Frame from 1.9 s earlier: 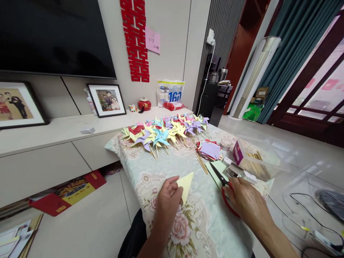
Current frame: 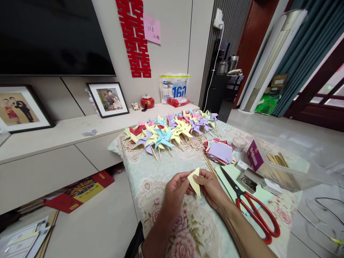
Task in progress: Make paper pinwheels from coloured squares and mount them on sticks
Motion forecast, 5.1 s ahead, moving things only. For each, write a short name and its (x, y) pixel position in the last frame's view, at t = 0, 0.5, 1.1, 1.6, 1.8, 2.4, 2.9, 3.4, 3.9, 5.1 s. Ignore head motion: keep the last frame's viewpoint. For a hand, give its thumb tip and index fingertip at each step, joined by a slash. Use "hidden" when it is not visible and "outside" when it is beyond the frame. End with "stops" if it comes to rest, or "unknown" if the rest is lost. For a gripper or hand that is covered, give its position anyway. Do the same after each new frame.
yellow paper square: (194, 182) (194, 182) (195, 182) (195, 181) (195, 182) (196, 183) (197, 184) (187, 177) (187, 177) (194, 177)
left hand: (191, 179)/(193, 175) (191, 179)/(193, 175) (192, 179)/(193, 175) (193, 181)/(192, 175) (192, 182)/(191, 175) (194, 183)/(191, 176) (197, 185)/(191, 183) (187, 178)/(186, 183) (187, 179)/(187, 184) (202, 191)/(189, 169)
right hand: (191, 176)/(191, 177) (191, 177)/(191, 177) (191, 176)/(191, 178) (193, 172)/(190, 178) (198, 168)/(190, 177) (193, 180)/(193, 170) (195, 176)/(199, 180) (198, 176)/(194, 177) (196, 179)/(193, 180) (192, 180)/(193, 169)

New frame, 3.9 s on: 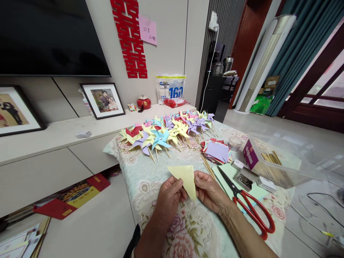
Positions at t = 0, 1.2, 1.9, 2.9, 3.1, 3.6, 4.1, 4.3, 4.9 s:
yellow paper square: (185, 178) (192, 177) (186, 180) (199, 177) (201, 177) (198, 177) (195, 176) stops
left hand: (185, 179)/(185, 185) (200, 191)/(186, 169) (189, 181)/(188, 182) (176, 168)/(188, 178) (182, 166)/(193, 175) (203, 179)/(200, 171) (200, 177)/(199, 172) stops
right hand: (194, 179)/(190, 180) (190, 181)/(190, 170) (206, 171)/(195, 167) (202, 174)/(201, 165) (204, 174)/(203, 165) (203, 172)/(200, 163) (199, 175)/(198, 164) (200, 175)/(198, 166) (200, 176)/(197, 170)

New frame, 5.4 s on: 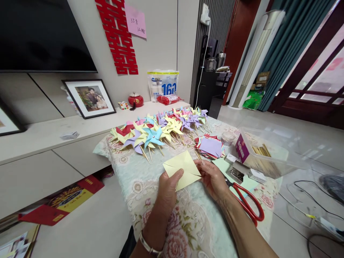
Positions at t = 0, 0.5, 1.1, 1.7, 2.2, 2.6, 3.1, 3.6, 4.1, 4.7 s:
yellow paper square: (182, 170) (184, 168) (183, 168) (182, 167) (195, 160) (186, 160) (179, 168) (178, 169) (181, 168) (182, 170)
left hand: (186, 169)/(184, 162) (187, 169)/(186, 161) (187, 169)/(184, 160) (185, 168)/(183, 162) (184, 169)/(180, 169) (189, 169)/(190, 161) (183, 168)/(179, 166) (182, 169)/(179, 165) (184, 172)/(183, 167) (186, 173)/(187, 173)
right hand: (199, 162)/(192, 163) (191, 172)/(191, 160) (192, 169)/(195, 157) (189, 174)/(188, 164) (202, 163)/(202, 163) (193, 175)/(186, 172) (195, 169)/(192, 167) (189, 177)/(186, 176) (189, 176)/(189, 179) (189, 178)/(189, 181)

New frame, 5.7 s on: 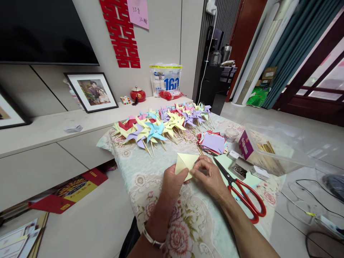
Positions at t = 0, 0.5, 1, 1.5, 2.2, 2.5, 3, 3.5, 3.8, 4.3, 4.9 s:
yellow paper square: (187, 165) (189, 177) (190, 183) (191, 184) (191, 184) (191, 177) (193, 171) (190, 171) (184, 169) stops
left hand: (190, 169)/(190, 167) (185, 181)/(187, 181) (184, 183)/(184, 179) (184, 182)/(185, 179) (186, 184)/(186, 181) (191, 166)/(186, 162) (194, 173)/(194, 168) (192, 172)/(190, 166) (187, 168)/(184, 164) stops
right hand: (192, 170)/(195, 173) (193, 174)/(189, 155) (191, 183)/(187, 157) (191, 182)/(189, 155) (192, 184)/(187, 156) (192, 177)/(192, 152) (194, 171)/(197, 150) (191, 172)/(192, 154) (196, 165)/(198, 153) (199, 163)/(197, 162) (195, 168)/(192, 166)

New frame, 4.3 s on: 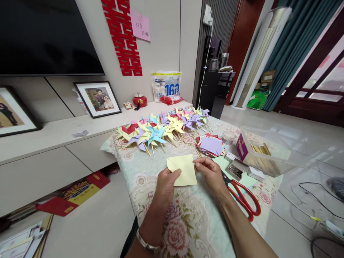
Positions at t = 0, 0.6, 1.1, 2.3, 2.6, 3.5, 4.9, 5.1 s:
yellow paper square: (182, 170) (181, 169) (181, 169) (182, 170) (182, 170) (183, 171) (187, 181) (188, 182)
left hand: (184, 170)/(183, 166) (184, 169)/(184, 166) (184, 170)/(183, 166) (185, 173)/(185, 170) (186, 173)/(186, 170) (186, 174)/(187, 170) (181, 184)/(187, 181) (181, 185)/(186, 181)
right hand: (196, 164)/(194, 163) (191, 168)/(189, 167) (189, 172)/(186, 171) (188, 176)/(189, 180) (188, 175)/(190, 179) (188, 176)/(191, 179) (188, 183)/(183, 161) (188, 184)/(183, 161)

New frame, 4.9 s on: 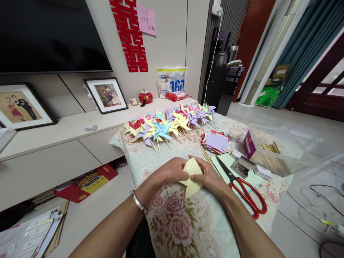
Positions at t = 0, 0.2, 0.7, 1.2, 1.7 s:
yellow paper square: (192, 176) (192, 177) (193, 174) (194, 168) (192, 168)
left hand: (186, 179)/(192, 176) (186, 180)/(191, 176) (191, 168)/(188, 168) (196, 170)/(193, 165) (195, 169)/(193, 166)
right hand: (193, 178)/(188, 156) (193, 179)/(188, 156) (194, 175)/(191, 154) (196, 168)/(197, 150) (193, 168)/(194, 153)

